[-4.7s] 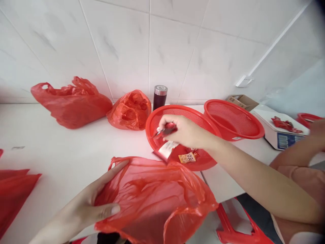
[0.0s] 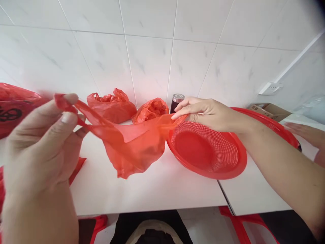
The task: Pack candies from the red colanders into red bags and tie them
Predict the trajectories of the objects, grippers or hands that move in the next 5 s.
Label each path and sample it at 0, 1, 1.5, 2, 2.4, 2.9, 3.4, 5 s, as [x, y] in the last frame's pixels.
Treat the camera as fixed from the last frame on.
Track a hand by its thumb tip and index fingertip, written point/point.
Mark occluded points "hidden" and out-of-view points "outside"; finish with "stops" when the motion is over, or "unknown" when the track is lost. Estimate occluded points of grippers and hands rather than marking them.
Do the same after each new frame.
red plastic bag: [135, 146] [129, 153] [142, 157] [127, 172] [129, 168] [132, 167] [134, 165] [130, 171]
left hand: [76, 113]/[69, 98] [132, 119]/[140, 128] [128, 140]/[137, 137] unknown
right hand: [187, 113]/[175, 113] [143, 137]/[147, 138] [141, 128]/[135, 123] [134, 152]/[132, 159] [155, 156]/[155, 163] [143, 162]/[143, 158] [151, 156]/[148, 153] [142, 151]/[148, 158]

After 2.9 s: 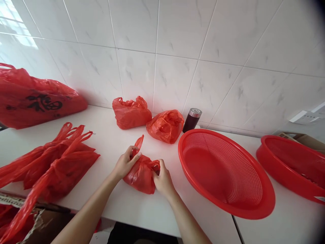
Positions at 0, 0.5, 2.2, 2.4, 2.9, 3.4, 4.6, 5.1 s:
red plastic bag: [141, 174] [142, 172] [139, 177] [143, 179] [118, 180] outside outside hidden
left hand: [140, 153]/[139, 152] [133, 156]/[129, 150] [116, 139]/[110, 142] [138, 168]/[141, 167] [120, 164]/[119, 166] outside outside unknown
right hand: [151, 170]/[152, 167] [160, 166]/[157, 162] [153, 159]/[158, 168] [157, 156]/[158, 158] [149, 162]/[145, 163] [145, 167]/[144, 167] [149, 168]/[151, 166] [148, 169]/[150, 166]

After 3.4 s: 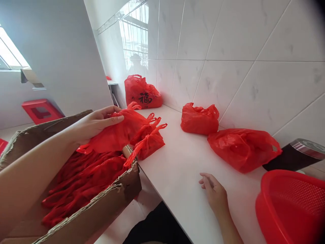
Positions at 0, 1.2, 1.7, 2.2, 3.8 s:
red plastic bag: [116, 134] [112, 171] hidden hidden hidden
left hand: [102, 105]/[106, 111] [112, 168]/[111, 166] unknown

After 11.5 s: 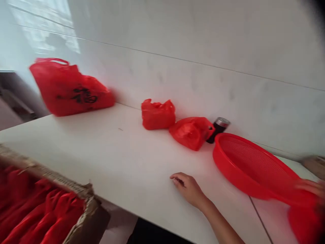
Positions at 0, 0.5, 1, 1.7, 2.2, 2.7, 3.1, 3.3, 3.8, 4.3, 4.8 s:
red plastic bag: hidden hidden [192, 135] [221, 153] [206, 148] [212, 149] [211, 165] [210, 162] [219, 164] [197, 166] [200, 171]
crumpled red plastic bag: hidden hidden hidden [222, 149] [202, 123] [196, 131] stops
red bag of spare bags: [192, 132] [192, 132] [189, 136] [196, 130] [224, 127] stops
right hand: [174, 179]/[170, 180] [211, 170]/[205, 169] [189, 140]/[195, 129] [230, 155]/[225, 150] [241, 156]/[228, 151] [235, 160]/[233, 156] [236, 179]/[234, 163] [242, 191]/[237, 169] [225, 177]/[211, 166] [231, 183]/[219, 178] [250, 202]/[228, 177]

